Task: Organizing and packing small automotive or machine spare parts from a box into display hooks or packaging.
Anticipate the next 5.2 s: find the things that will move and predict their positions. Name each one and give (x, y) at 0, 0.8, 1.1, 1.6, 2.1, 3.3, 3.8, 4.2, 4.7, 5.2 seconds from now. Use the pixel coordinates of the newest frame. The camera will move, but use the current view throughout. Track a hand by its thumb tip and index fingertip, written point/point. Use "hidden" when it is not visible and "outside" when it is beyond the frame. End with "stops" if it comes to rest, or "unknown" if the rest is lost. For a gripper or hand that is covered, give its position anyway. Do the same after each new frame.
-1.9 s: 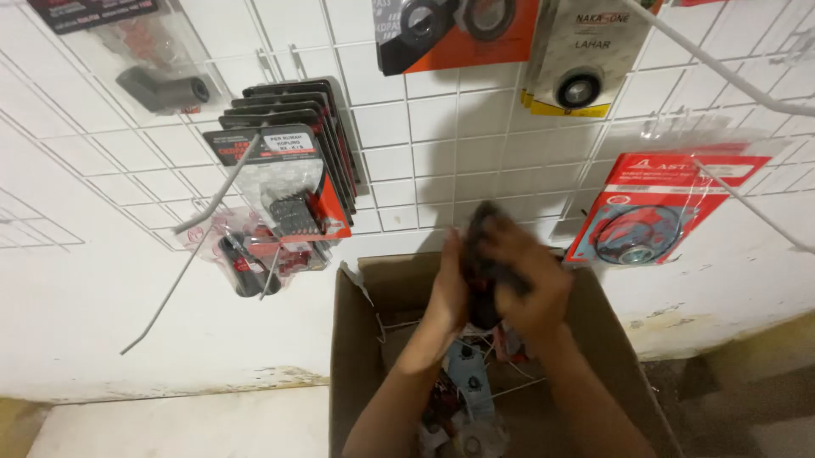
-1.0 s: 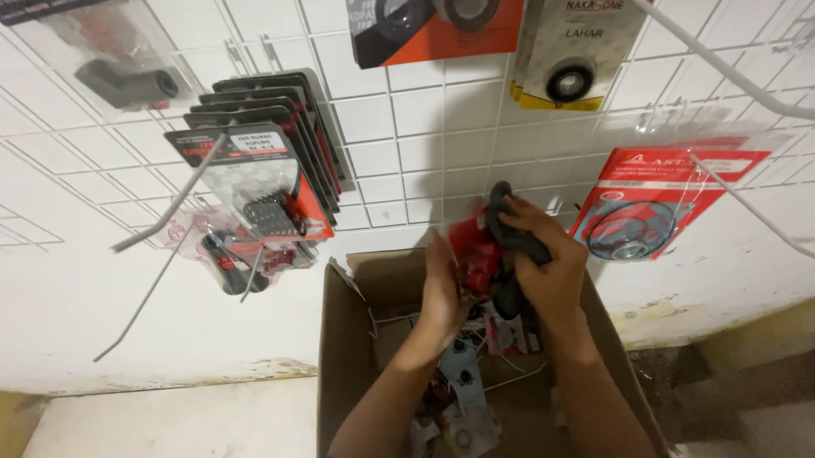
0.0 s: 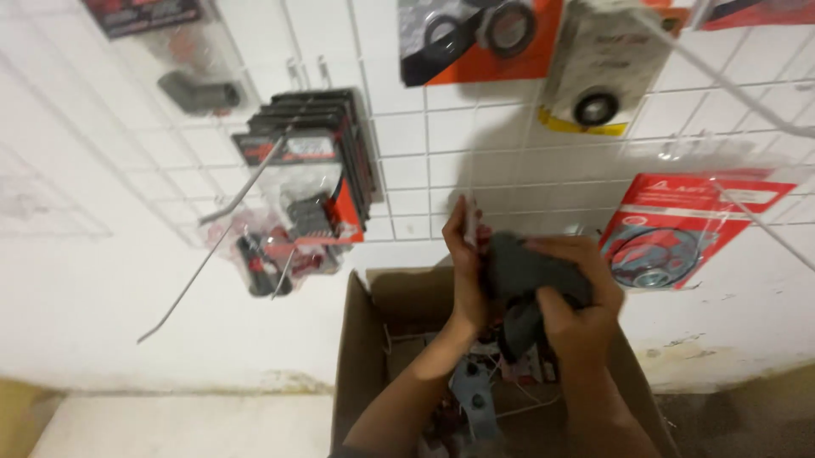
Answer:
dark grey cloth: (528, 282) (481, 299) (509, 279) (501, 272) (490, 292) (490, 285) (502, 275) (508, 269) (541, 266) (529, 269)
red packet of rollers: (479, 235) (467, 234) (494, 271) (474, 248) (460, 246) (467, 242) (489, 252) (489, 242) (508, 280) (504, 293)
left hand: (467, 246)/(466, 200) (445, 231)/(454, 197) (478, 241)/(495, 212) (442, 228)/(484, 221) (412, 228)/(460, 217) (439, 230)/(444, 215) (469, 216)/(502, 211) (479, 232)/(512, 215) (492, 241)/(518, 244) (506, 240)/(522, 245)
right hand: (543, 292)/(535, 252) (481, 312)/(463, 290) (524, 287)/(505, 259) (506, 291)/(490, 270) (497, 303)/(477, 288) (503, 314)/(485, 273) (511, 302)/(498, 272) (505, 279)/(491, 266) (540, 270)/(530, 247) (525, 282)/(515, 262)

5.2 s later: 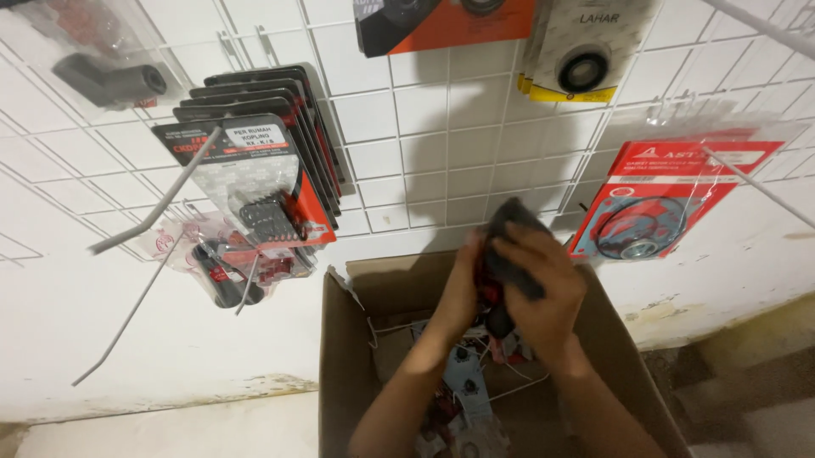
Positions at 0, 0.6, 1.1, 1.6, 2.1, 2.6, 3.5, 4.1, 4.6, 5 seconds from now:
dark grey cloth: (509, 252) (521, 249) (519, 248) (504, 253) (528, 259) (498, 284) (573, 238) (500, 250) (489, 239) (476, 245)
red packet of rollers: (485, 277) (487, 267) (486, 267) (484, 300) (488, 272) (476, 241) (497, 244) (467, 235) (442, 229) (424, 224)
left hand: (483, 223)/(499, 225) (468, 221)/(496, 226) (475, 220)/(491, 223) (486, 232)/(498, 223) (465, 224)/(492, 227) (460, 234)/(483, 207) (496, 217)/(488, 201) (451, 223)/(476, 216) (442, 204)/(472, 198) (364, 208)/(412, 189)
right hand: (506, 265)/(494, 246) (520, 256)/(507, 234) (514, 259)/(503, 238) (495, 269)/(478, 258) (524, 262)/(510, 245) (503, 303)/(488, 249) (566, 236)/(605, 202) (492, 270)/(472, 245) (493, 256)/(460, 235) (486, 282)/(458, 264)

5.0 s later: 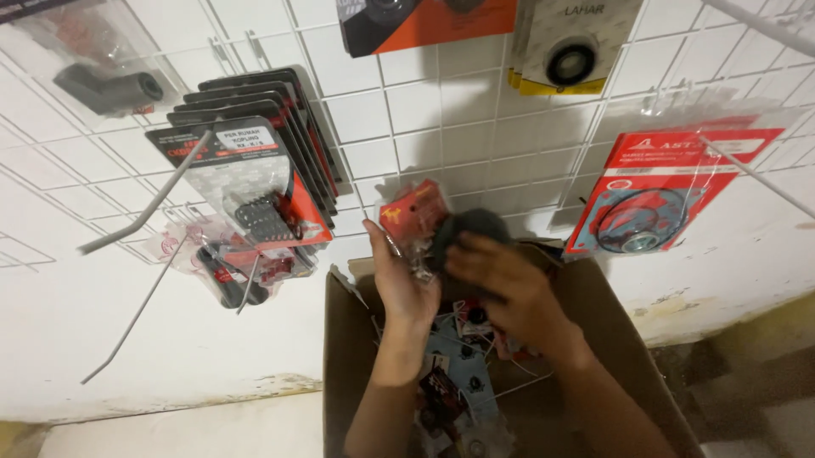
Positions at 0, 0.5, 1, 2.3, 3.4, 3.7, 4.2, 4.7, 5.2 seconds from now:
dark grey cloth: (466, 248) (470, 250) (473, 253) (497, 251) (474, 268) (485, 248) (487, 246) (462, 280) (468, 259)
red packet of rollers: (415, 229) (441, 237) (443, 234) (461, 248) (454, 243) (452, 242) (448, 239) (444, 236) (444, 234)
left hand: (355, 215)/(403, 195) (396, 212)/(431, 196) (416, 218)/(464, 206) (418, 218)/(461, 203) (418, 216)/(442, 212) (438, 226)/(472, 222) (440, 220)/(471, 221) (406, 225)/(449, 208) (409, 219)/(442, 208)
right hand: (477, 285)/(448, 267) (477, 266)/(453, 245) (475, 274)/(443, 251) (502, 264)/(481, 232) (482, 297)/(457, 270) (470, 258)/(446, 238) (477, 262)/(455, 240) (460, 318)/(444, 287) (462, 284)/(434, 259)

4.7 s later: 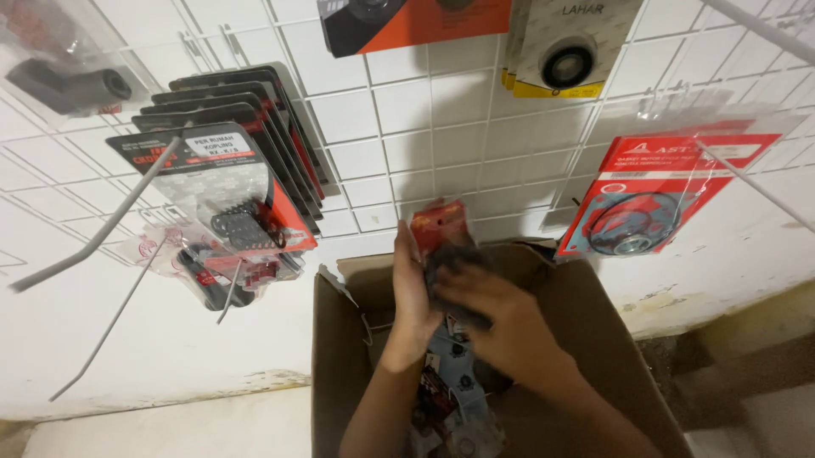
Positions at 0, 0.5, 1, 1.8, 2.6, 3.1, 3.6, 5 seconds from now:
dark grey cloth: (458, 282) (465, 262) (485, 251) (482, 256) (494, 283) (492, 297) (486, 286) (492, 271)
red packet of rollers: (441, 237) (440, 235) (451, 258) (452, 252) (443, 250) (439, 244) (503, 238) hidden
left hand: (401, 226)/(445, 208) (404, 219)/(438, 208) (415, 221)/(451, 208) (430, 224)/(455, 209) (398, 215)/(446, 208) (397, 235)/(436, 207) (452, 228)/(489, 230) (464, 247)/(460, 209)
right hand: (456, 322)/(440, 290) (458, 288)/(430, 262) (486, 254)/(467, 230) (484, 266)/(463, 236) (496, 289)/(470, 263) (487, 312)/(468, 275) (480, 276)/(461, 257) (464, 272)/(480, 230)

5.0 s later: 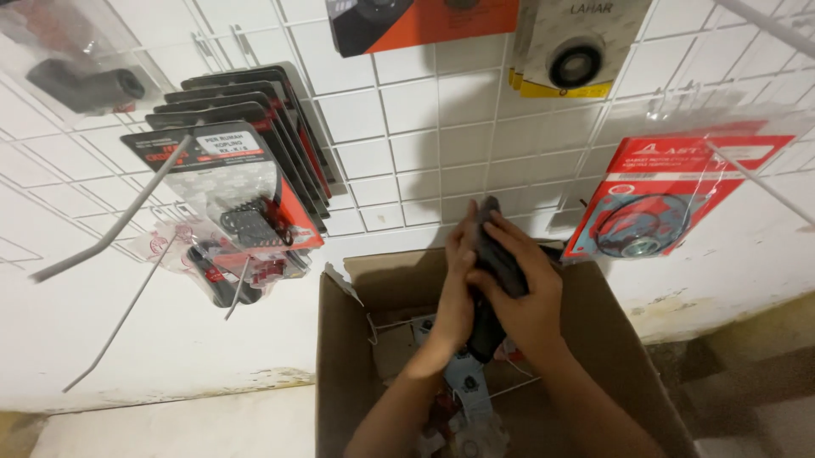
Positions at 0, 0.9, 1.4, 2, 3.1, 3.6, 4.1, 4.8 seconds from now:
dark grey cloth: (495, 270) (500, 245) (504, 248) (503, 232) (512, 335) (457, 351) (474, 369) (474, 369)
red packet of rollers: hidden (473, 238) (479, 228) (439, 219) (447, 231) (455, 239) (494, 261) (328, 324)
left hand: (468, 246)/(465, 208) (465, 231)/(476, 193) (464, 209)/(462, 191) (394, 215)/(412, 192) (410, 221)/(421, 205) (420, 219)/(426, 206) (461, 238)/(466, 226) (271, 341)/(282, 332)
right hand: (468, 270)/(484, 229) (499, 265)/(484, 239) (469, 275)/(470, 262) (485, 271)/(466, 254) (484, 338)/(458, 304) (457, 348)/(442, 341) (468, 359)/(456, 314) (374, 317)/(359, 307)

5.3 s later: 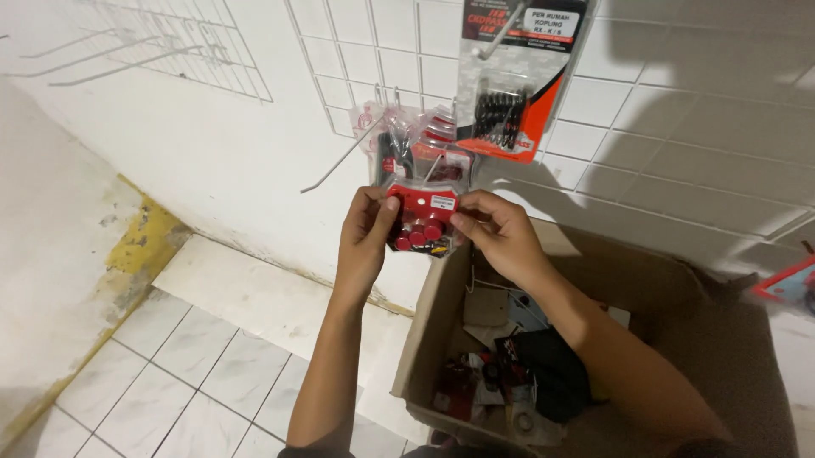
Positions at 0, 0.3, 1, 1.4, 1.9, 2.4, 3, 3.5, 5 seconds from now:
dark grey cloth: (550, 369) (550, 369) (550, 369) (550, 369) (550, 369) (561, 404) (608, 360) (624, 347) (711, 255)
red packet of rollers: (423, 219) (420, 214) (429, 210) (444, 185) stops
black carded parts packet: (508, 361) (508, 361) (508, 361) (508, 361) (508, 361) (511, 369) (514, 377) (549, 325) (676, 224)
left hand: (393, 200)/(398, 201) (392, 192)/(394, 196) (402, 186)/(403, 193) (427, 169)/(417, 164) (399, 190)/(374, 183) (617, 359)/(614, 335) (512, 364)/(526, 349) (544, 337)/(537, 319) (639, 230)/(701, 230)
right hand: (456, 219)/(450, 211) (457, 215)/(451, 209) (463, 210)/(459, 201) (474, 194)/(479, 183) (493, 254)/(497, 232) (569, 424)/(566, 388) (611, 350)/(596, 316) (621, 338)/(616, 292) (700, 253)/(734, 223)

